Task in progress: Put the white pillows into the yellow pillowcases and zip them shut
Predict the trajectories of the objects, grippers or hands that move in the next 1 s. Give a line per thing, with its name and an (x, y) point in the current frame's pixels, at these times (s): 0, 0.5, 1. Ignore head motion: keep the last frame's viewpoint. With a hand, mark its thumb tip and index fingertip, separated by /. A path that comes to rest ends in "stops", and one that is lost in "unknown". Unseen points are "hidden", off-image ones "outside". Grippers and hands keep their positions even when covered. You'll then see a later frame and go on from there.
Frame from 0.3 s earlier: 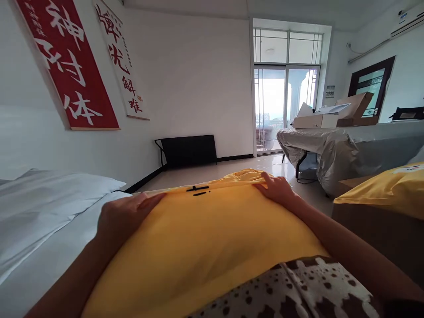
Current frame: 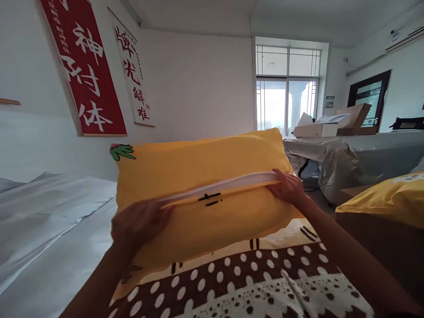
white pillow in yellow pillowcase: (205, 196) (215, 228) (218, 226)
right hand: (269, 185)/(272, 170) (270, 208)/(267, 202) (267, 214)/(267, 220)

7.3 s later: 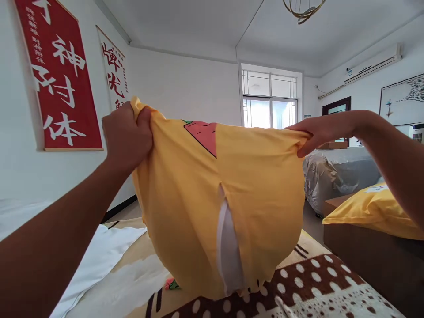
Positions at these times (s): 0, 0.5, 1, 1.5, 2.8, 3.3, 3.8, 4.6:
white pillow in yellow pillowcase: (222, 203) (206, 204) (195, 197) (202, 170) (156, 253) (191, 233) (196, 254) (209, 246)
left hand: (145, 113)/(145, 123) (191, 144)/(176, 149) (175, 136)/(169, 138) (163, 85)/(155, 89) (92, 141)/(89, 145) (63, 191)/(60, 199) (92, 211)/(85, 206) (191, 219)/(190, 214)
right hand: (295, 157)/(292, 152) (266, 136)/(264, 136) (216, 136)/(218, 129) (228, 110)/(228, 109) (247, 220)/(239, 215) (279, 163)/(278, 163) (284, 181)/(284, 184) (248, 185)/(255, 192)

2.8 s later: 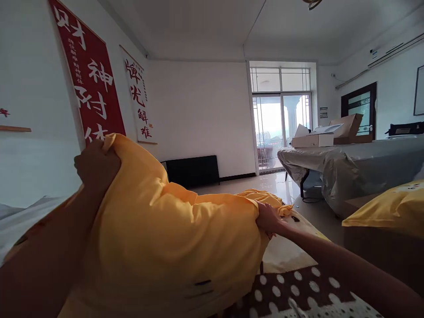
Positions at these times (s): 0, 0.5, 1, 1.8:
white pillow in yellow pillowcase: (172, 247) (202, 230) (207, 250) (220, 243)
left hand: (116, 148)/(115, 151) (98, 192)/(96, 198) (120, 208)/(115, 203) (203, 217)/(203, 212)
right hand: (257, 220)/(249, 214) (289, 162)/(288, 162) (295, 180)/(296, 184) (255, 185)/(263, 192)

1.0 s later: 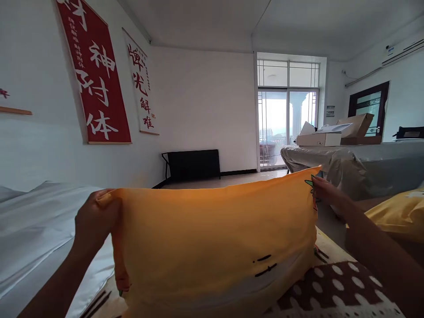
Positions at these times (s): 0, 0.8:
white pillow in yellow pillowcase: (212, 247) (225, 241)
left hand: (121, 199)/(116, 193) (207, 212)/(206, 206)
right hand: (305, 179)/(305, 183) (267, 182)/(274, 190)

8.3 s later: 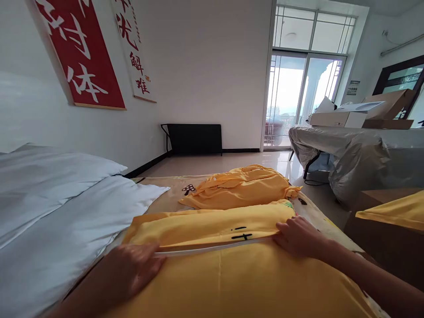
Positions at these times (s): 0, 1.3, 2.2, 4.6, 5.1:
white pillow in yellow pillowcase: (219, 265) (226, 244) (231, 249) (233, 239) (231, 241)
right hand: (277, 232)/(286, 237) (290, 212)/(281, 206) (297, 209)/(286, 203) (293, 207)/(285, 197) (292, 209)/(283, 199)

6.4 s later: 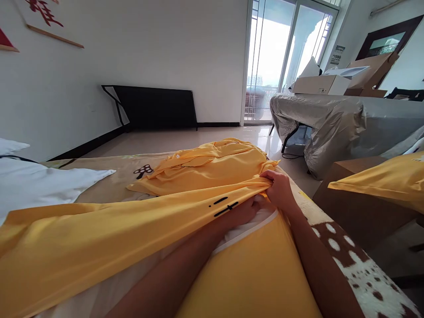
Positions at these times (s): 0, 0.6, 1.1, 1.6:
left hand: (260, 201)/(265, 191) (269, 209)/(274, 213) unknown

